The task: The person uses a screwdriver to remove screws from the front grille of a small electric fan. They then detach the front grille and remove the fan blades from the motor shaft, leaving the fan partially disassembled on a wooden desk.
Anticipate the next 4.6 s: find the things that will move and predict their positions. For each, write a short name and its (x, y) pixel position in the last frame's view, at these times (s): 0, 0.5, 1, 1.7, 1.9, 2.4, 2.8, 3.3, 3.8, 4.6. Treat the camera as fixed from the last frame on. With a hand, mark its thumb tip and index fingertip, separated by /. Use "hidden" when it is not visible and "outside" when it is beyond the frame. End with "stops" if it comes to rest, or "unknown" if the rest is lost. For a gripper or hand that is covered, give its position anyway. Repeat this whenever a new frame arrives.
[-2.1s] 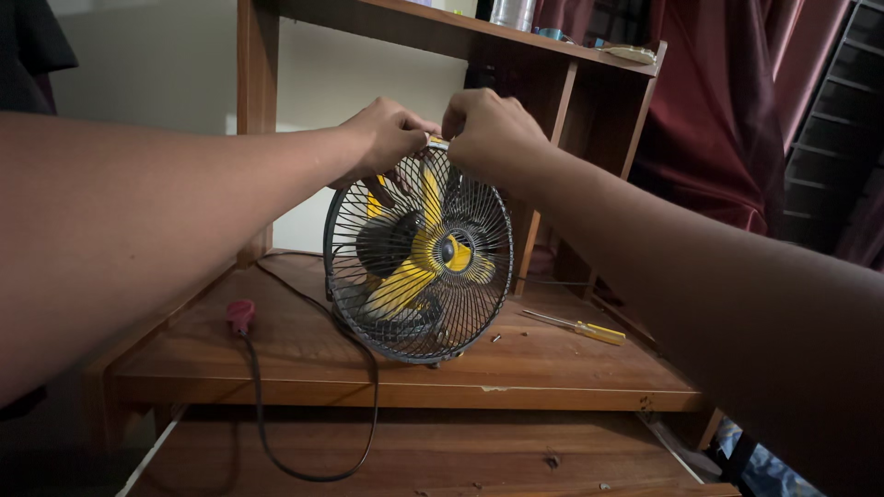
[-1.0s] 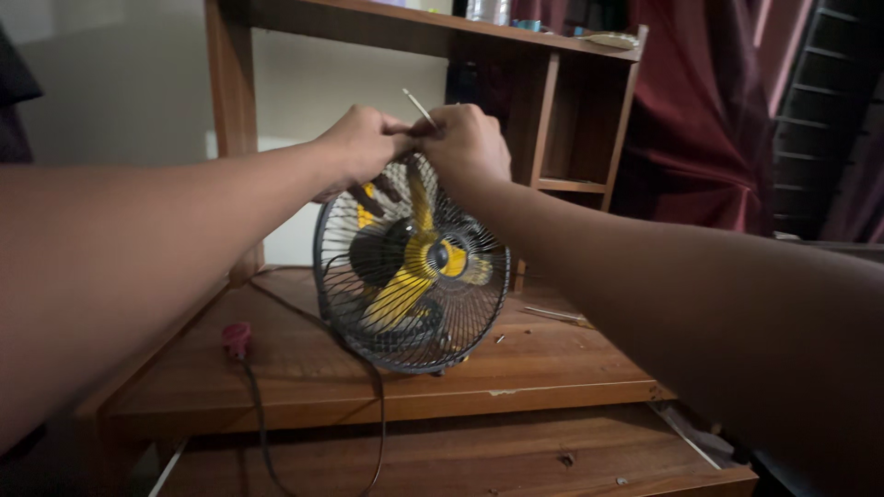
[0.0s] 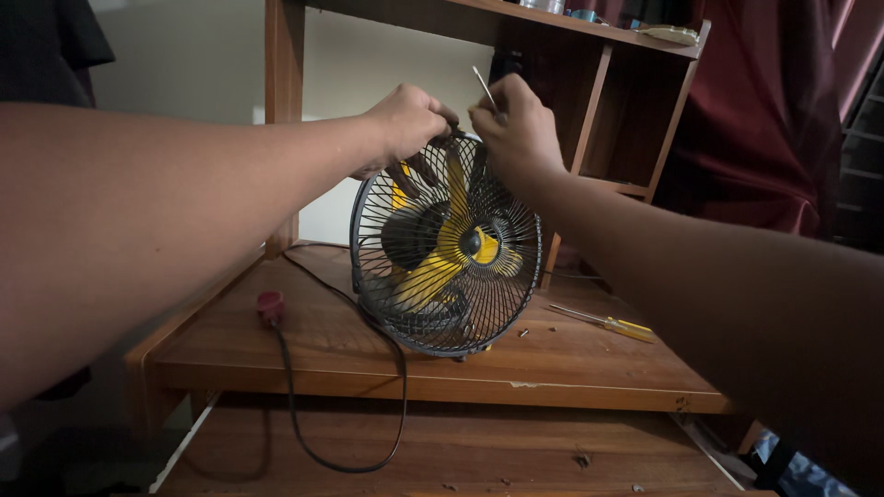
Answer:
fan head with yellow blades and rear grille: (439, 242) (436, 240) (438, 241) (449, 248) (455, 248) (458, 246) (460, 246) (444, 255) (459, 248) (477, 244)
black wire front grille: (463, 246) (459, 244) (461, 243) (475, 251) (480, 251) (486, 249) (487, 248) (471, 255) (484, 251) (501, 247)
fan stand with black base and yellow arm: (412, 302) (412, 302) (412, 302) (403, 303) (402, 304) (398, 300) (398, 299) (399, 301) (390, 301) (409, 286)
small clear-handled screwdriver: (488, 94) (566, 250) (548, 318) (570, 264) (577, 270) (575, 268) (574, 266) (564, 253) (569, 269) (587, 283)
left hand: (444, 128)/(457, 125) (441, 130)/(455, 126) (439, 131)/(453, 125) (449, 137)/(461, 129) (450, 135)/(460, 130) (445, 123)/(454, 133) (464, 118)/(470, 119) (439, 104)/(449, 109) (378, 238)/(368, 255) (411, 306)/(370, 268)
right hand: (473, 108)/(488, 103) (558, 262)/(558, 272) (545, 328)/(556, 323) (562, 244)/(520, 260) (567, 238)/(520, 250) (567, 242)/(513, 244) (561, 247)/(514, 243) (548, 236)/(504, 241) (556, 252)/(517, 251) (577, 263)/(531, 255)

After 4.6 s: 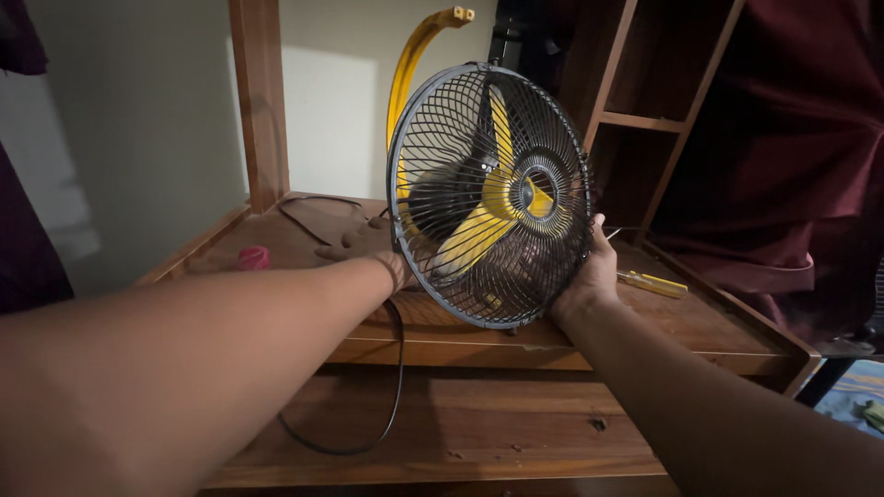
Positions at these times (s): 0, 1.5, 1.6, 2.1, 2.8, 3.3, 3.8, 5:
fan head with yellow blades and rear grille: (486, 193) (473, 199) (474, 199) (473, 199) (467, 204) (469, 203) (468, 194) (455, 192)
black wire front grille: (514, 196) (497, 201) (498, 201) (494, 202) (486, 206) (487, 205) (479, 190) (460, 189)
fan stand with black base and yellow arm: (412, 242) (359, 228) (348, 222) (318, 193) (306, 182) (310, 174) stops
left hand: (414, 263)/(368, 222) (370, 202)/(369, 209) (365, 191)/(364, 196) (351, 185)/(353, 182) (358, 159)/(351, 157) (356, 116)/(338, 155) (411, 163)/(400, 189) (394, 177)/(356, 195)
right hand: (602, 213)/(549, 204) (594, 213)/(548, 208) (595, 213)/(547, 209) (594, 211)/(548, 207) (592, 213)/(551, 214) (591, 215)/(556, 221) (591, 209)/(560, 219) (543, 265)/(551, 258)

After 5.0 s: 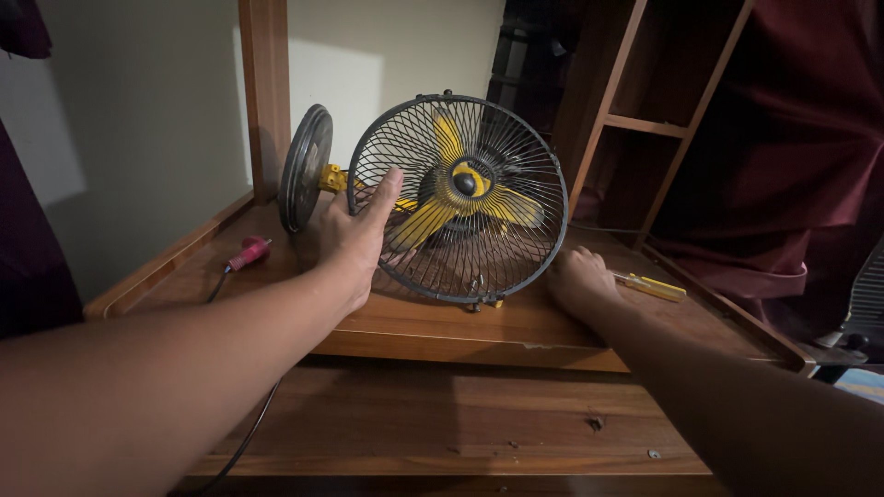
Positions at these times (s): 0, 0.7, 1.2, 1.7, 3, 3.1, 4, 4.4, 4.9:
black wire front grille: (464, 191) (461, 192) (457, 188) (465, 187) (466, 190) (465, 189) (481, 193) stops
left hand: (399, 176)/(360, 193) (388, 175)/(376, 181) (380, 173)/(370, 180) (389, 172)/(367, 189) (365, 172)/(354, 198) (357, 180)/(373, 201) (394, 233)/(399, 233) (399, 239)/(402, 240) (402, 248)/(405, 248)
right hand: (544, 269)/(552, 261) (507, 310)/(499, 271) (499, 293)/(484, 280) (565, 246)/(559, 253) (550, 164)/(549, 197) (539, 190)/(542, 210) (553, 200)/(554, 219) (560, 194)/(557, 207) (556, 197)/(558, 210)

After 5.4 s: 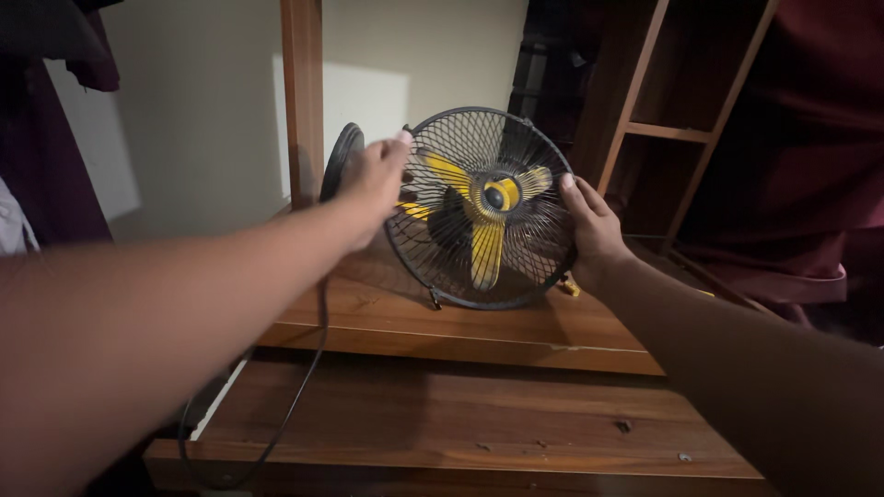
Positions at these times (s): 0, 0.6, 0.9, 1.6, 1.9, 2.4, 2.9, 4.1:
left hand: (411, 137)/(399, 156) (397, 141)/(395, 158) (404, 148)/(393, 158) (404, 159)/(398, 151) (397, 140)/(388, 156) (422, 171)/(385, 204) (419, 170)/(390, 202) (383, 160)/(415, 179)
right hand: (567, 178)/(556, 178) (574, 203)/(560, 211) (574, 209)/(563, 207) (575, 206)/(559, 221) (588, 220)/(560, 221) (566, 248)/(545, 223) (576, 231)/(556, 224) (585, 182)/(585, 200)

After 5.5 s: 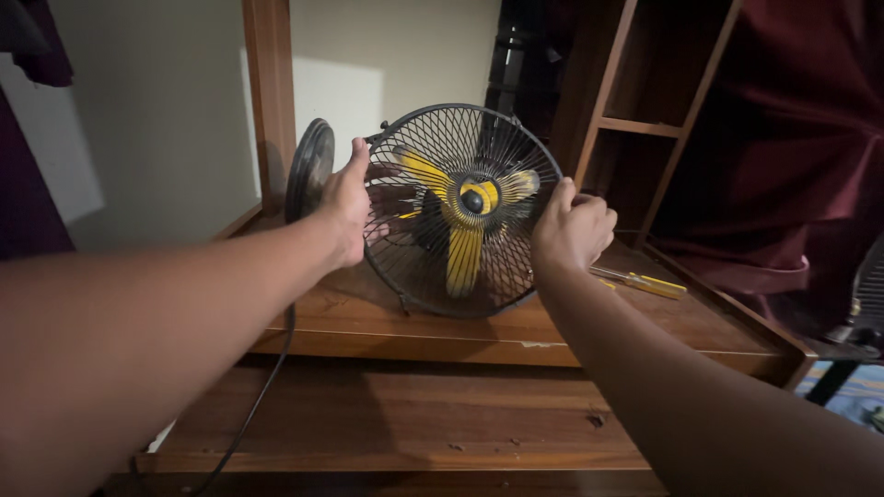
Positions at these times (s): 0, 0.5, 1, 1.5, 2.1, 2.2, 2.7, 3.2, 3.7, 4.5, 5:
fan head with yellow blades and rear grille: (461, 206) (456, 208) (466, 205) (458, 207) (454, 205) (452, 205) (447, 204) (449, 196) (449, 197) (438, 198) (425, 202)
black wire front grille: (472, 204) (469, 205) (480, 203) (474, 204) (470, 202) (469, 202) (471, 197) (500, 202) (523, 192) (636, 195) (664, 188)
left hand: (360, 138)/(389, 166) (357, 145)/(393, 170) (366, 125)/(365, 172) (362, 127)/(373, 162) (358, 140)/(396, 169) (361, 138)/(400, 164) (366, 127)/(403, 155) (387, 128)/(391, 153) (381, 132)/(391, 150) (359, 139)/(371, 158) (343, 144)/(353, 160)
right hand: (567, 181)/(576, 204) (566, 178)/(571, 204) (576, 187)/(577, 209) (510, 113)/(513, 142) (504, 107)/(515, 143) (505, 107)/(517, 138) (517, 88)/(521, 116) (569, 113)/(563, 134) (621, 106)/(603, 131) (782, 137)/(765, 159) (823, 163)/(796, 198)

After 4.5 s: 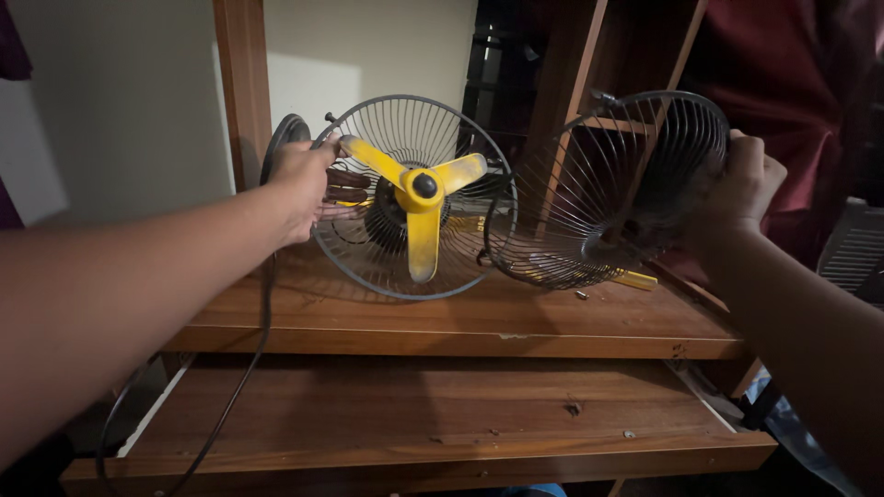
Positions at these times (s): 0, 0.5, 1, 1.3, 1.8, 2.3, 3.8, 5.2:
fan head with yellow blades and rear grille: (414, 195) (401, 198) (398, 195) (405, 201) (404, 202) (398, 204) (356, 204) (368, 205)
black wire front grille: (608, 191) (634, 183) (646, 182) (635, 188) (575, 212) (565, 220) (518, 207) (581, 222)
left hand: (334, 136)/(347, 155) (317, 140)/(329, 156) (311, 154)/(320, 164) (314, 160)/(322, 168) (313, 163)/(323, 176) (306, 172)/(317, 180) (245, 185)/(256, 195) (265, 186)/(282, 189)
right hand: (740, 134)/(726, 154) (779, 158)/(756, 192) (789, 185)/(772, 195) (776, 180)/(739, 208) (666, 182)/(663, 214) (591, 248)/(621, 260) (537, 217)/(549, 222) (646, 247)/(638, 253)

